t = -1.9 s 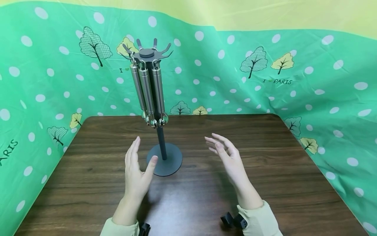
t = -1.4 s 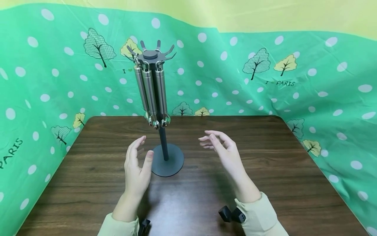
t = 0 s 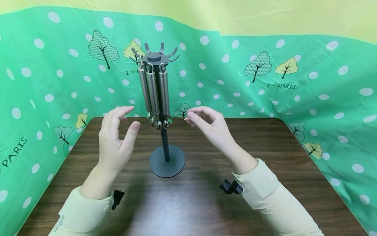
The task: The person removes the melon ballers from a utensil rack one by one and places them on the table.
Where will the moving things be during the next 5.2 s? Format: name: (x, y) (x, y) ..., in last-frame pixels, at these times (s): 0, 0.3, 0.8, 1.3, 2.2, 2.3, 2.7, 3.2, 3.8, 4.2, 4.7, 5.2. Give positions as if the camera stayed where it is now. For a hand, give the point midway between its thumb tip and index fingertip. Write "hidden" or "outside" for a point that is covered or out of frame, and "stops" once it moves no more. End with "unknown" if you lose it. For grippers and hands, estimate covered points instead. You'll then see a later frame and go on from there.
steel melon baller: (164, 98) (164, 98) (164, 98) (164, 98) (165, 98) (164, 98) (171, 99) (188, 113) (197, 135) (197, 148) (197, 157) (197, 165)
left hand: (140, 114) (137, 100) (141, 65) (148, 46) (156, 55) (156, 56) (155, 57) (158, 57) (160, 56) (160, 57) (161, 57) (164, 56)
right hand: (193, 115) (186, 112) (176, 107) (171, 106) (167, 107) (167, 107) (173, 110) (191, 124) (199, 143) (200, 154) (201, 162) (200, 168)

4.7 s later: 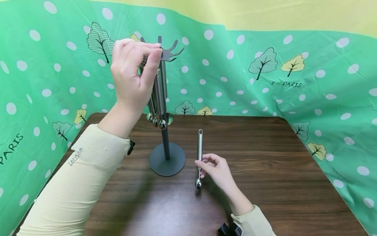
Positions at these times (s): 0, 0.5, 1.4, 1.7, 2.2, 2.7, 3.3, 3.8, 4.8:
steel melon baller: (200, 157) (199, 165) (198, 172) (198, 172) (197, 173) stops
left hand: (164, 51) (167, 50) (170, 51) (170, 52) (170, 52) (171, 52) (169, 53) (157, 46) (144, 44)
right hand: (203, 162) (202, 169) (203, 173) (202, 174) (202, 173) (202, 172) (204, 165) (199, 147) (183, 119)

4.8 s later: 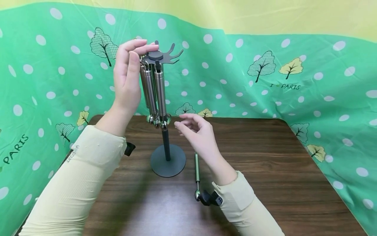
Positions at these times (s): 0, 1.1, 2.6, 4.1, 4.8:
steel melon baller: (161, 97) (159, 100) (192, 135) (204, 160) (204, 167)
left hand: (146, 49) (147, 54) (148, 55) (150, 57) (151, 57)
right hand: (183, 120) (163, 109) (194, 146) (209, 168) (209, 172)

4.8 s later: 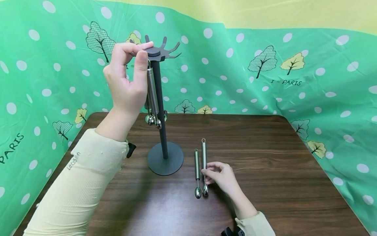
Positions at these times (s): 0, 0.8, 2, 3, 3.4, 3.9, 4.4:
steel melon baller: (204, 166) (204, 170) (204, 173) stops
left hand: (149, 51) (152, 52) (151, 52) (145, 48) (141, 42) (149, 43) (150, 44)
right hand: (210, 170) (210, 173) (210, 173) (212, 163) (208, 153) (199, 147) (188, 139)

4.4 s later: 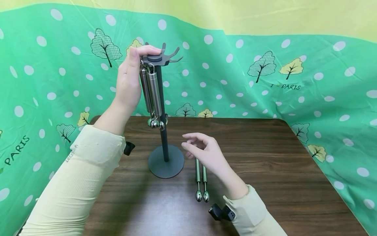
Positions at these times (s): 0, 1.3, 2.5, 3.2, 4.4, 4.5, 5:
steel melon baller: (156, 98) (165, 98) (173, 98) (202, 125) (217, 165) (217, 167) (214, 172)
left hand: (153, 51) (163, 55) stops
right hand: (189, 142) (172, 114) (176, 114) (205, 137) (222, 171) (222, 173) (219, 177)

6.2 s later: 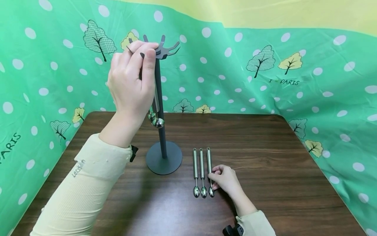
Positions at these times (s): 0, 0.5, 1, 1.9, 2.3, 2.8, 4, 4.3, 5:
left hand: (159, 48) (159, 48) (159, 48) (156, 49) (146, 43) (137, 37) (136, 37) (137, 40) (141, 45)
right hand: (216, 175) (216, 175) (216, 173) (214, 156) (203, 145) (190, 128) (159, 102) (154, 104) (158, 101)

